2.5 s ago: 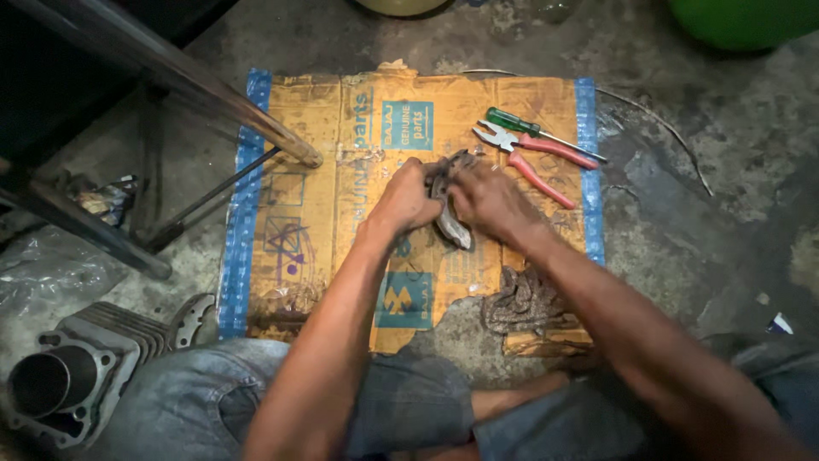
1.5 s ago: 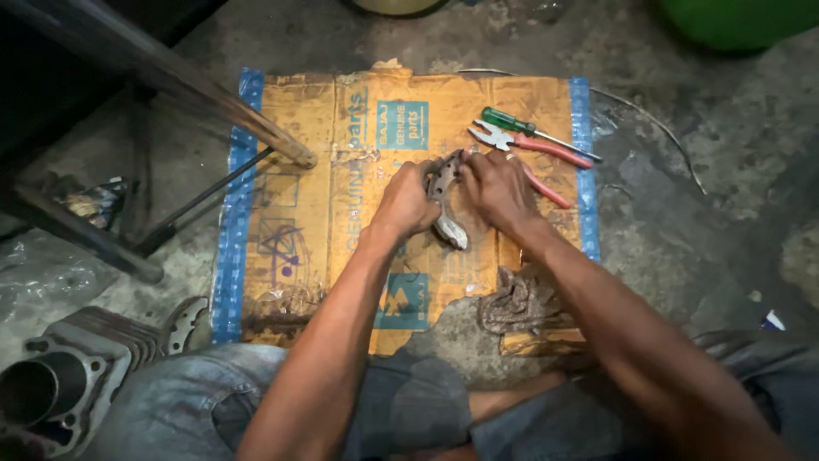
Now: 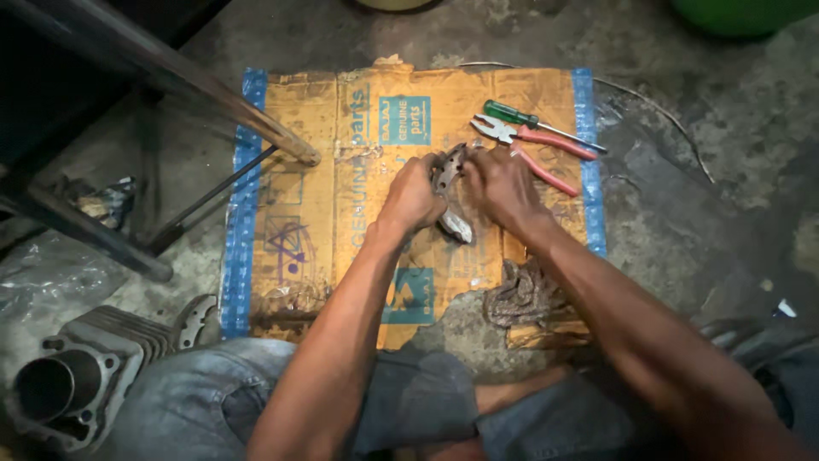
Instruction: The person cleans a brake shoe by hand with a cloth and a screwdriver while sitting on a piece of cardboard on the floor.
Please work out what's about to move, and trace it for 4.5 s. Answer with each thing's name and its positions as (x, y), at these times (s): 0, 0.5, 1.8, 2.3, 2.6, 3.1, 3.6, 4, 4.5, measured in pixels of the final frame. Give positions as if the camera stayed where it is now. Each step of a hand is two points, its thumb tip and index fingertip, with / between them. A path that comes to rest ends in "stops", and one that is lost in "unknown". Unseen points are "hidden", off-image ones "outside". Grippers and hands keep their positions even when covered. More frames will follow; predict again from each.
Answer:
left hand: (433, 194)/(437, 159) (435, 195)/(439, 161) (435, 196)/(439, 158) (429, 195)/(438, 158) (438, 194)/(439, 157) (440, 193)/(440, 161) (442, 193)/(443, 166) (443, 189)/(442, 166) (448, 248)/(445, 158)
right hand: (463, 174)/(465, 166) (459, 174)/(463, 168) (455, 191)/(452, 178) (452, 181)/(453, 170) (452, 191)/(454, 176) (482, 149)/(487, 158) (451, 184)/(463, 193) (450, 181)/(469, 191) (455, 177)/(467, 188)

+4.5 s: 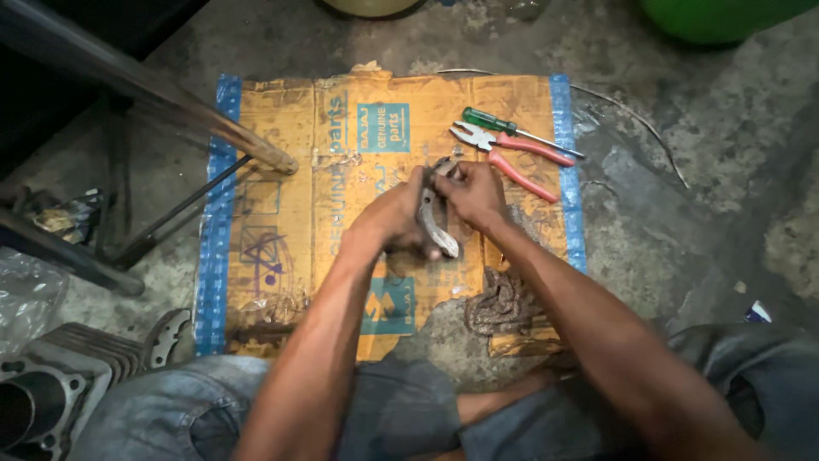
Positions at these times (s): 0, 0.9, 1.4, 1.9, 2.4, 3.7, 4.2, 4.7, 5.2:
right hand: (436, 181)/(449, 192) (432, 207)/(445, 202) (431, 208)/(444, 206) (434, 211)/(447, 213) (432, 207)/(446, 215) (435, 204)/(441, 199) (434, 212)/(435, 203) (429, 212)/(434, 208) (439, 224)/(444, 219)

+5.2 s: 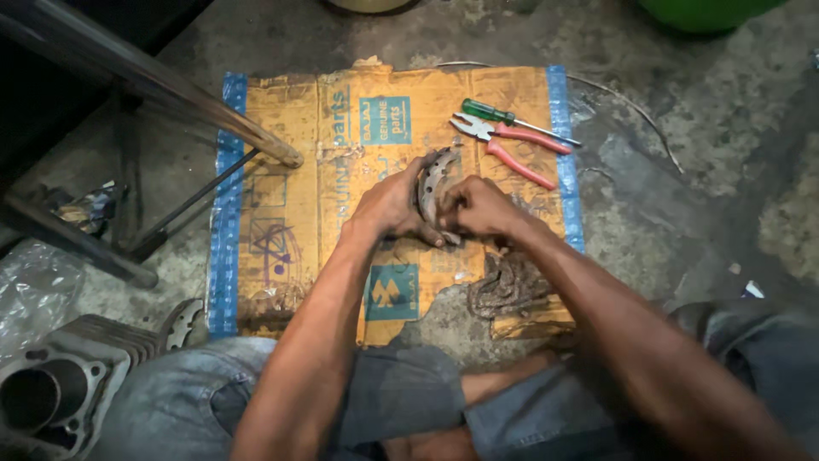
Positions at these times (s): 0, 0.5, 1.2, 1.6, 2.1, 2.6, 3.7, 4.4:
left hand: (437, 247)/(431, 153) (438, 249)/(431, 150) (438, 244)/(430, 152) (434, 226)/(426, 151) (438, 239)/(426, 153) (442, 241)/(429, 151) (440, 238)/(427, 152) (441, 246)/(426, 157)
right hand: (441, 214)/(445, 210) (438, 194)/(444, 195) (454, 200)/(455, 198) (441, 206)/(442, 204) (443, 191)/(449, 193) (446, 163)/(452, 163) (438, 175)/(442, 168) (446, 173)/(451, 174)

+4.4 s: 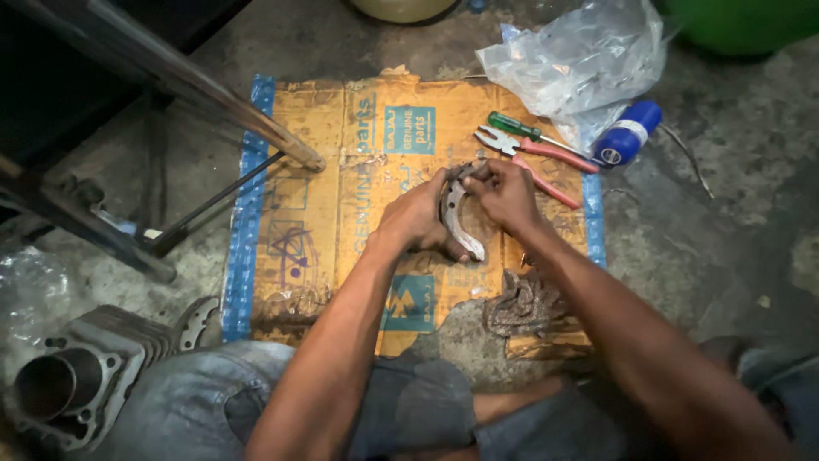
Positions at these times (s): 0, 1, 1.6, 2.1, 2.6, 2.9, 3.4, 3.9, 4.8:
left hand: (458, 262)/(446, 170) (461, 261)/(448, 169) (455, 249)/(444, 168) (457, 255)/(444, 166) (452, 242)/(450, 164) (457, 257)/(444, 165) stops
right hand: (465, 187)/(470, 188) (455, 195)/(458, 186) (457, 188)/(468, 185) (449, 193)/(458, 192) (455, 214)/(458, 212) (457, 223)/(464, 217) (457, 228)/(475, 226) (457, 233)/(478, 237) (458, 227)/(479, 233)

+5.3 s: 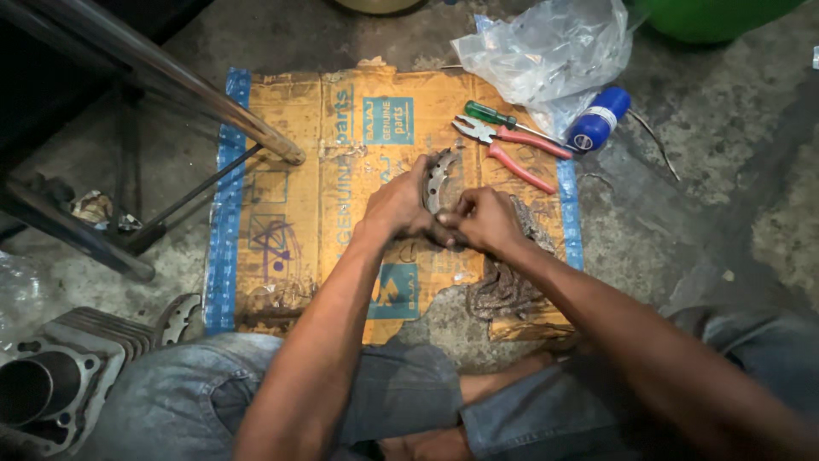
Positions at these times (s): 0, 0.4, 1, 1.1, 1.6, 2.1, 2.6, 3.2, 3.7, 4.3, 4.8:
left hand: (444, 245)/(430, 157) (445, 243)/(432, 158) (447, 240)/(430, 153) (442, 235)/(427, 155) (450, 240)/(429, 153) (449, 236)/(428, 154) (450, 234)/(430, 155) (450, 229)/(426, 148) (453, 229)/(424, 151) (453, 224)/(424, 151) (466, 230)/(428, 151)
right hand: (438, 215)/(458, 218) (437, 194)/(454, 196) (437, 174)/(454, 178) (438, 174)/(456, 171) (440, 166)/(448, 178) (446, 158)/(455, 178) (438, 166)/(447, 178) (441, 154)/(445, 169) (451, 142)/(457, 157) (454, 130)/(459, 157) (445, 138)/(448, 148)

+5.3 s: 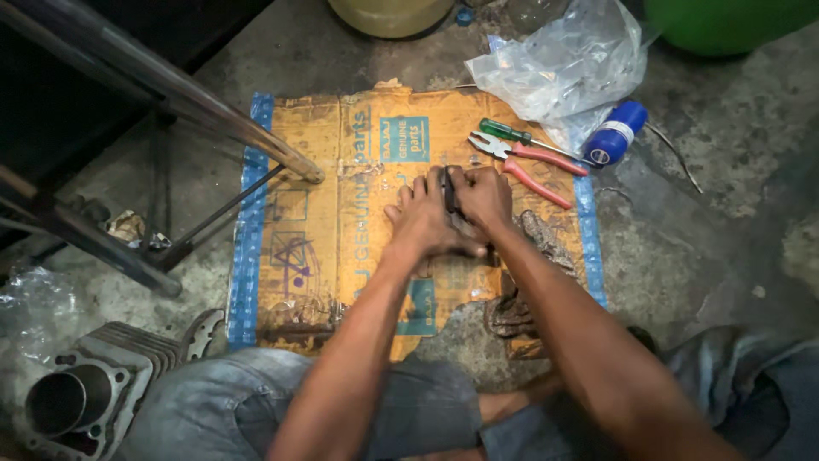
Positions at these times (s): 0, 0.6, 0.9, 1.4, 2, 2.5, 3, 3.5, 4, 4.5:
left hand: (480, 256)/(433, 169) (474, 256)/(437, 167) (470, 250)/(436, 167) (474, 256)/(436, 166) (476, 253)/(436, 167) (468, 244)/(436, 168) (464, 231)/(437, 161) (467, 237)/(436, 165) (473, 241)/(438, 164) (471, 243)/(432, 164)
right hand: (454, 170)/(463, 190) (451, 177)/(453, 166) (453, 202)/(454, 168) (447, 192)/(449, 165) (451, 182)/(449, 171) (450, 191)/(444, 178) (445, 194)/(443, 183) (451, 196)/(441, 176) (450, 188)/(449, 169) (454, 194)/(451, 183)

